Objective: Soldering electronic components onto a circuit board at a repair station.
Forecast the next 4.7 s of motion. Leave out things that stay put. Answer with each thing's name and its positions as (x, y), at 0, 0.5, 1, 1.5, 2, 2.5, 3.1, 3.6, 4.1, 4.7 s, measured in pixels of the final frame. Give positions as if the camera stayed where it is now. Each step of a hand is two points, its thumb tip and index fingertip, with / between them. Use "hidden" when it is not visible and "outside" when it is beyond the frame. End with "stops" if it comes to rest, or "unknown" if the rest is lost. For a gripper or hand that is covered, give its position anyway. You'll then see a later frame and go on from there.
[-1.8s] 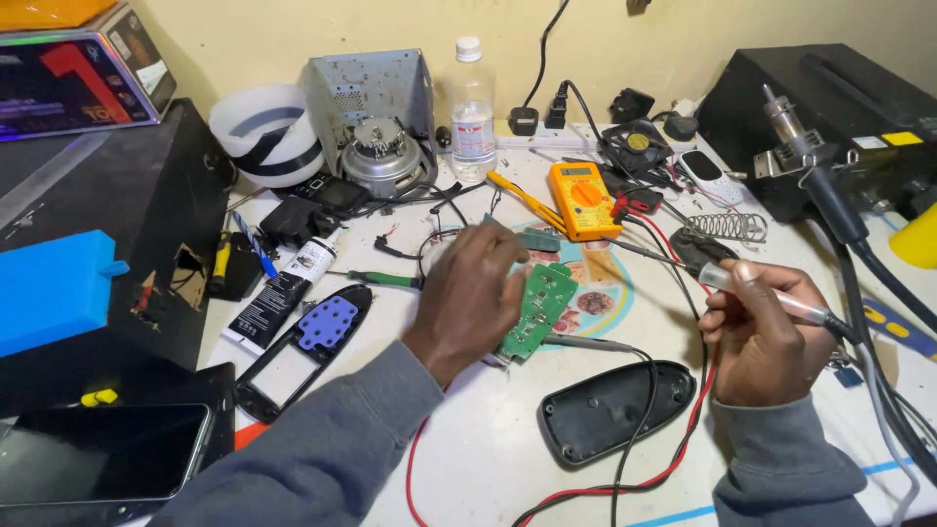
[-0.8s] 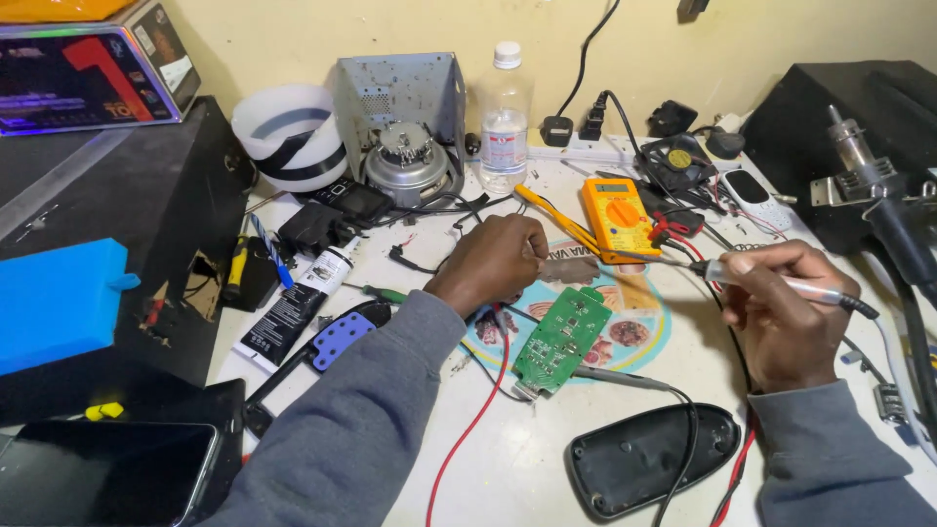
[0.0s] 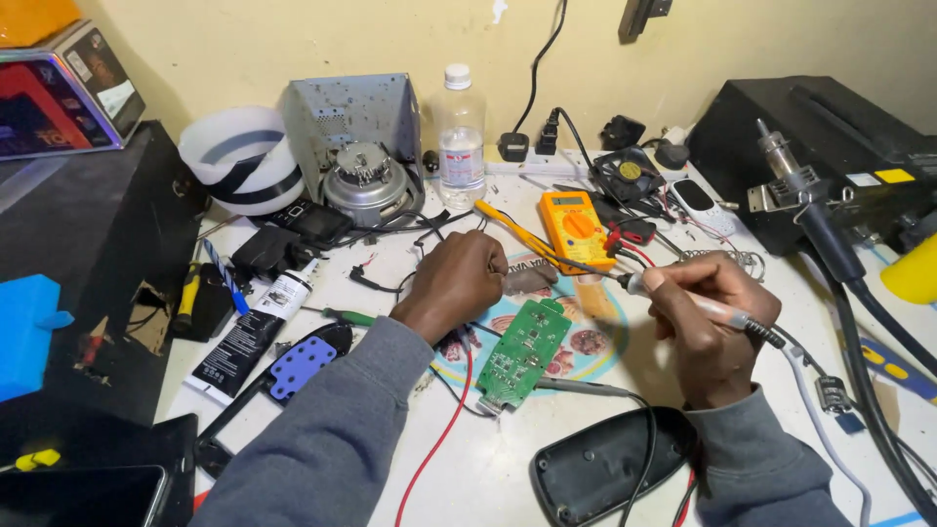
soldering iron: (650, 288) (630, 296) (638, 298) (662, 290) (706, 342) (674, 420) (720, 391) (730, 441) (635, 408) (609, 430)
green circuit board: (523, 353) (523, 353) (523, 353) (523, 353) (535, 342) (509, 402) (518, 440) (520, 433) stops
white solder wire spool: (417, 317) (417, 317) (417, 317) (417, 317) (417, 317) (417, 317) (417, 317) (408, 298) (477, 441) (458, 459)
black phone back cover: (615, 464) (615, 464) (615, 464) (615, 464) (615, 464) (595, 440) (619, 359) stops
brown sandpaper strip: (530, 278) (525, 272) (528, 277) (524, 279) (505, 283) stops
gray multimeter probe with black lead: (577, 386) (577, 386) (577, 386) (577, 386) (577, 386) (579, 380) (567, 318) stops
left hand: (493, 281)/(503, 286) (492, 285)/(500, 287) (496, 282)/(497, 287) (503, 273)/(494, 246) (547, 371)/(527, 287) (540, 425)/(481, 333) (510, 377)/(460, 315) (430, 304)/(418, 268) (524, 465)/(521, 430) (505, 460)/(489, 461)
right hand: (653, 272)/(659, 284) (628, 283)/(631, 298) (631, 288)/(636, 302) (671, 268)/(668, 280) (726, 339)/(698, 316) (632, 489)/(647, 414) (720, 405)/(737, 365) (760, 453)/(752, 408) (551, 490)/(616, 445) (585, 507)/(593, 468)

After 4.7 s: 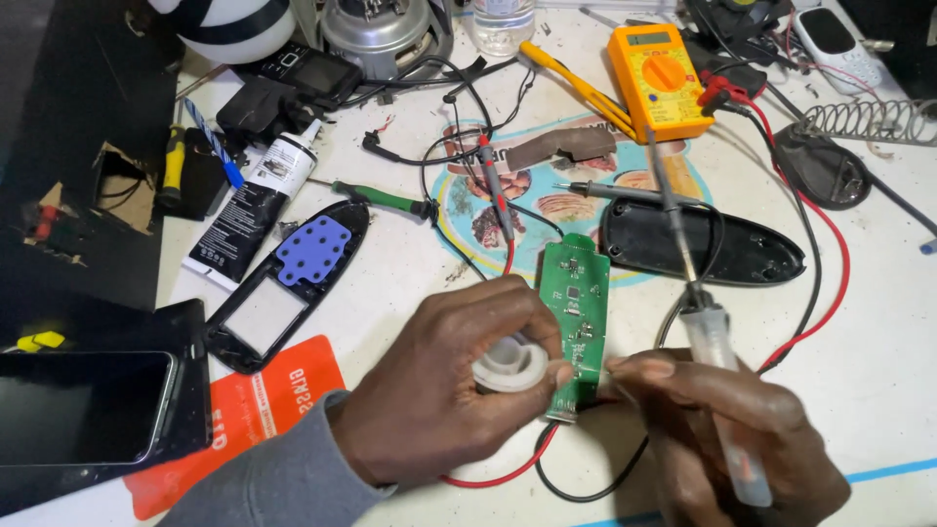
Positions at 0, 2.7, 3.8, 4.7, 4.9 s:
soldering iron: (707, 331) (775, 384) (782, 381) (744, 428) (744, 429)
white solder wire spool: (509, 363) (534, 343) stops
left hand: (566, 363)/(547, 364) (544, 321)/(539, 328) (543, 323)/(540, 328) (532, 323)/(529, 333) (531, 326)/(531, 334)
right hand: (664, 419)/(679, 375) (831, 359)/(754, 409) (808, 418)/(799, 370) (765, 443)/(762, 428) (765, 436)/(758, 428)

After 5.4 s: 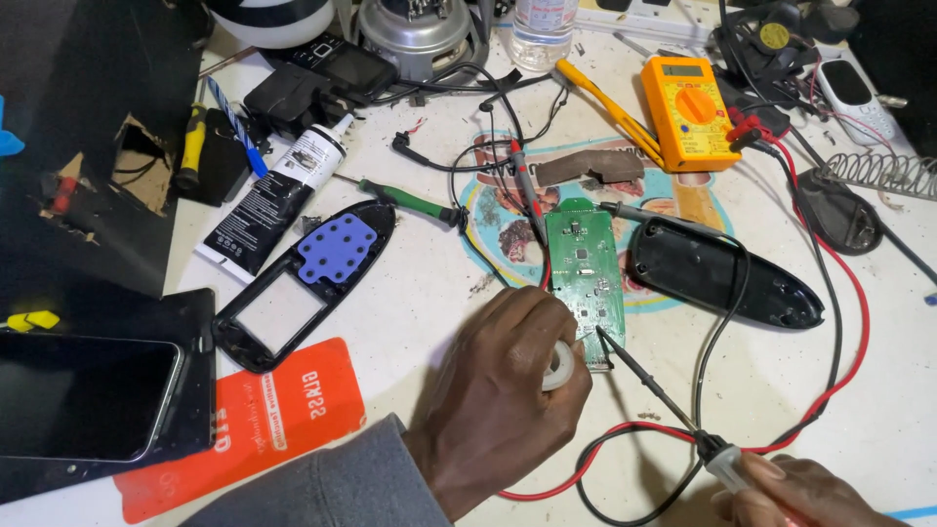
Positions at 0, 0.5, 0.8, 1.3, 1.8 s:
right hand: (740, 455)/(756, 499) (745, 452)/(771, 507) (754, 436)/(740, 477) (734, 442)/(743, 491) (743, 438)/(722, 474)

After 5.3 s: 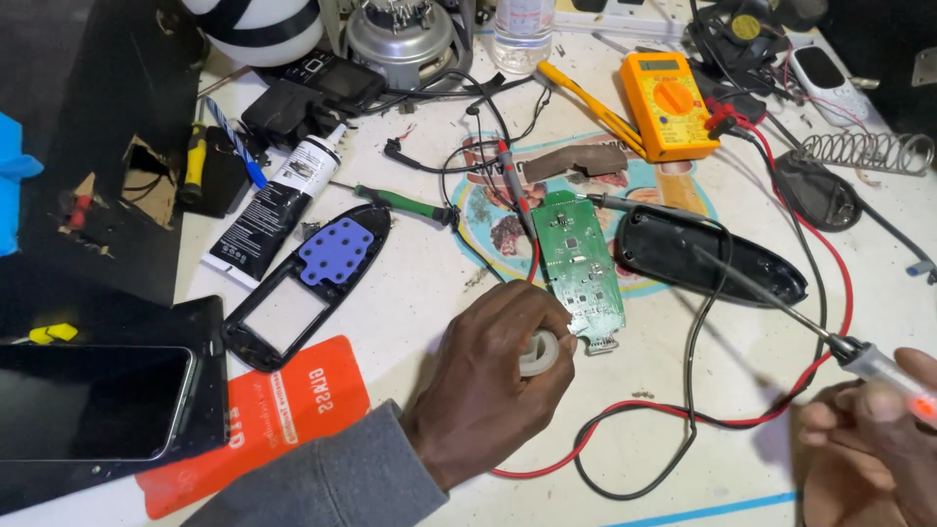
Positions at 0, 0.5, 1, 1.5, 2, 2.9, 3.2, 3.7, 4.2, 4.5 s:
soldering iron: (870, 363) (829, 375) (799, 434) (778, 424) (773, 425) (793, 420) (783, 418) stops
white solder wire spool: (539, 353) (548, 369) (556, 377) stops
left hand: (563, 343)/(555, 348) (583, 349)/(582, 344) (580, 351)/(592, 341) (575, 349)/(589, 333) (573, 347)/(587, 339) (574, 353)/(582, 341) (576, 352)/(579, 345) (572, 351)/(573, 352) (572, 347)/(571, 356) (570, 357)/(570, 359)
right hand: (910, 395)/(901, 359) (885, 403)/(847, 356) (833, 428)/(798, 416) (807, 419)/(780, 406) (800, 419)/(778, 404) (817, 400)/(800, 399) (808, 399)/(791, 397) (799, 406)/(785, 396) stops

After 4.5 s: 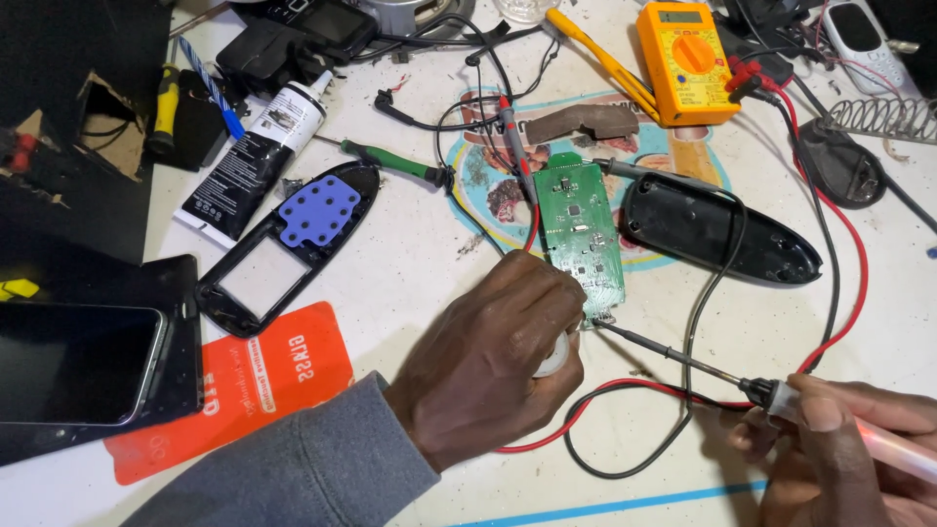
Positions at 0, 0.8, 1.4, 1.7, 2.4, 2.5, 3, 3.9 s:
soldering iron: (785, 403) (790, 411) (788, 403) (786, 405) (785, 409) (804, 420) (786, 408) (784, 408)
right hand: (809, 381)/(798, 379) (837, 412)/(799, 390) (821, 387)/(788, 380) (817, 399)/(782, 387) (826, 405)/(812, 389) (840, 409)/(813, 399) (820, 398)/(796, 388) (814, 399)/(794, 384)

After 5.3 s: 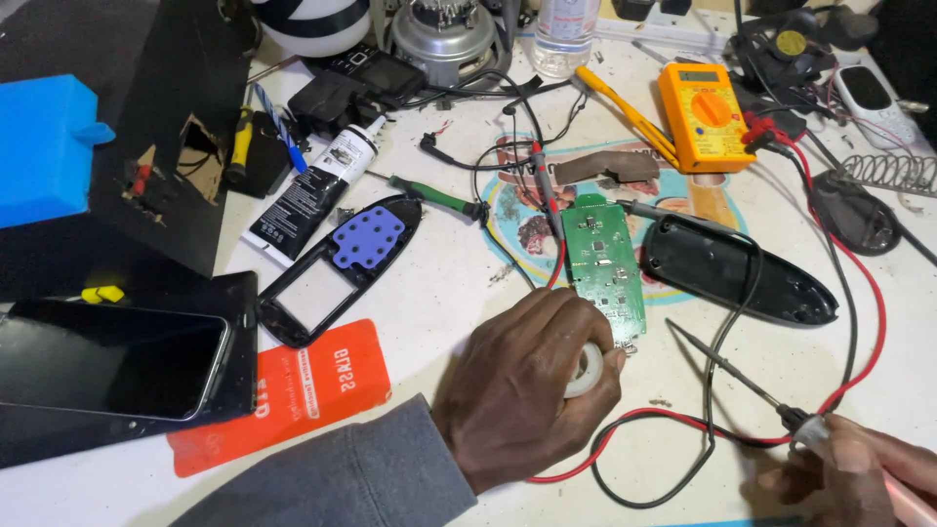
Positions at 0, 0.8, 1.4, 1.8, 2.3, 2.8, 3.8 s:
soldering iron: (814, 435) (713, 288) outside (662, 268) (658, 284) (722, 279) (781, 380)
green circuit board: (603, 272) (603, 272) (603, 272) (601, 255) (573, 258) stops
white solder wire spool: (584, 369) (559, 352) (540, 318) (536, 322) (548, 339) (546, 304) (536, 312)
left hand: (614, 349)/(592, 352) (611, 350)/(612, 348) (577, 312)/(571, 308) (568, 320)/(570, 322) (586, 333)/(594, 322) (597, 299)/(590, 296) (561, 291)/(569, 280)
right hand: (874, 417)/(842, 401) (639, 362)/(670, 302) (897, 336)/(876, 296) (601, 345)/(614, 273) (627, 339)/(621, 309) (696, 332)/(680, 296) (845, 401)/(806, 363)

